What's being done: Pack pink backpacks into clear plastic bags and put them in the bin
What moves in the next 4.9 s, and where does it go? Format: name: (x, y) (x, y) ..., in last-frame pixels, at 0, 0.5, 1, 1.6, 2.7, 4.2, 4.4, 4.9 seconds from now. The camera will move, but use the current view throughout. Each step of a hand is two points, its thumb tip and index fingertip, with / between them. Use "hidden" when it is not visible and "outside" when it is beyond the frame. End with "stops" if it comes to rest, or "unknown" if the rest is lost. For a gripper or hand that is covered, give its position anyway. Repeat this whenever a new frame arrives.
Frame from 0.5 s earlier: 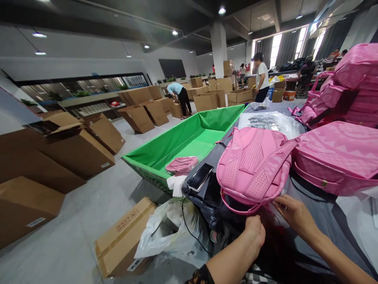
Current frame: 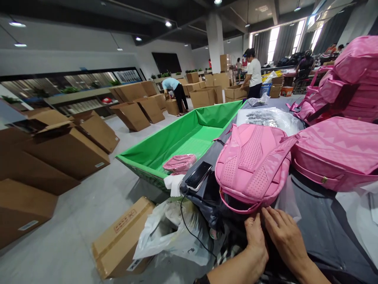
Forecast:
white tissue paper sheet: (287, 202) (289, 206) (286, 204) (275, 213) (286, 221) hidden (290, 246) (299, 251)
left hand: (263, 209)/(264, 213) (264, 209)/(259, 213) (265, 208)/(263, 213) (263, 214)/(263, 214) (272, 210)/(271, 208) unknown
right hand: (270, 220)/(260, 210) (270, 217)/(265, 209) (271, 214)/(263, 209) (268, 211)/(267, 210) (286, 237)/(288, 239) unknown

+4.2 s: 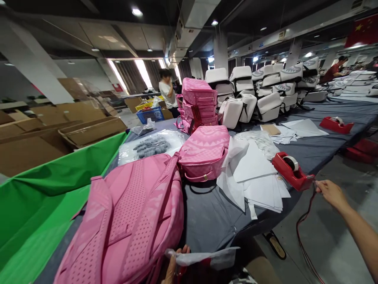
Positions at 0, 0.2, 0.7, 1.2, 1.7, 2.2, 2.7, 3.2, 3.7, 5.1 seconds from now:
pink backpack: (127, 221) (127, 221) (127, 221) (127, 221) (127, 221) (155, 224) (173, 225) (155, 208) (148, 208) (161, 208)
white tissue paper sheet: hidden (207, 259) (203, 266) (196, 266) (201, 264) hidden hidden hidden hidden hidden
right hand: (311, 174)/(316, 184) (279, 179)/(286, 194) (173, 245)/(177, 243) (172, 246)/(175, 246) (160, 256)/(174, 262) unknown

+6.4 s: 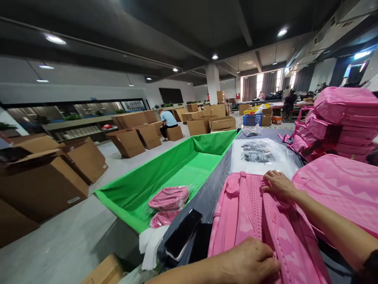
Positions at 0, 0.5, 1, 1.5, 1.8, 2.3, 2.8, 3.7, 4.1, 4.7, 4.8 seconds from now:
pink backpack: (263, 225) (256, 226) (263, 267) (263, 248) (261, 241) (256, 230) (254, 226) (260, 240) (261, 243) (265, 260) (265, 255)
left hand: (279, 259)/(275, 276) (246, 189)/(244, 179) (244, 206)/(243, 204) (265, 213)/(258, 196) (265, 215)/(256, 197) (264, 209)/(262, 198) unknown
right hand: (259, 185)/(264, 179) (264, 191)/(264, 180) (266, 209)/(267, 205) (258, 194)/(260, 192) (273, 192)/(269, 186) (241, 184)/(240, 180) (234, 186)/(232, 180) (257, 218)/(251, 208) outside (256, 242)/(247, 236) (260, 211)/(252, 202)

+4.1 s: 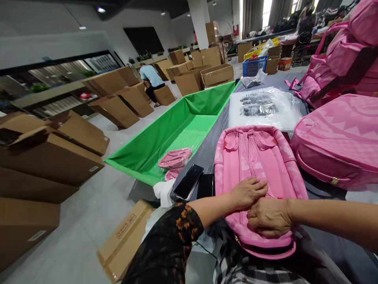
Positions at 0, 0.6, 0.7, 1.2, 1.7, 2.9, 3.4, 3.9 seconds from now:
pink backpack: (257, 185) (260, 197) (260, 194) (255, 172) (246, 158) (258, 199) stops
clear plastic bag: hidden hidden hidden (264, 110) (258, 112) (256, 132) (254, 156) (247, 181)
left hand: (263, 200)/(269, 191) (266, 220)/(264, 188) (267, 219)/(262, 187) (264, 170)/(257, 151) (261, 166)/(254, 149) (249, 173)/(248, 180) (209, 178)/(214, 172) (189, 209)/(198, 206)
right hand: (259, 236)/(256, 236) (253, 185)/(244, 181) (257, 162)/(250, 155) (255, 128)/(255, 131) (247, 126)/(249, 128) (255, 132)/(256, 141) (241, 170)/(237, 168) (265, 186)/(258, 187)

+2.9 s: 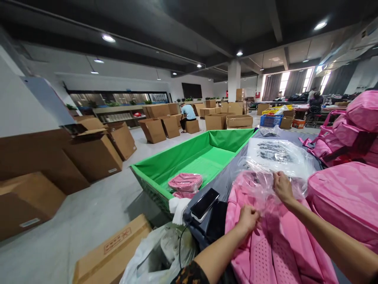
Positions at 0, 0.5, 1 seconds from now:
clear plastic bag: (273, 172) (271, 191) (266, 208)
left hand: (264, 208)/(263, 216) (229, 203)/(234, 199) (212, 223)/(219, 223)
right hand: (272, 172)/(272, 180) (257, 204)/(254, 201) (279, 223)/(273, 223)

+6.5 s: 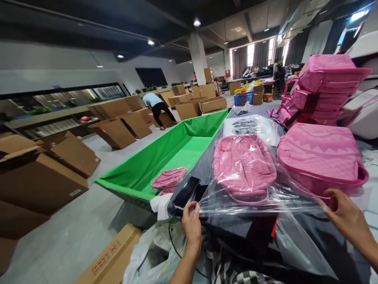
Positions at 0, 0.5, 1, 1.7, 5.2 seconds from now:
white tissue paper sheet: (298, 245) (292, 239) (284, 223) (282, 245) hidden
clear plastic bag: (248, 180) (247, 187) (246, 186) (248, 189) (253, 193)
left hand: (200, 204)/(201, 205) (263, 220)/(261, 213) (276, 223)/(285, 215) (275, 236)/(280, 233) (195, 225)/(202, 219)
right hand: (314, 197)/(320, 197) (295, 227)/(291, 227) (297, 246)/(284, 229) (301, 273)/(292, 271) unknown

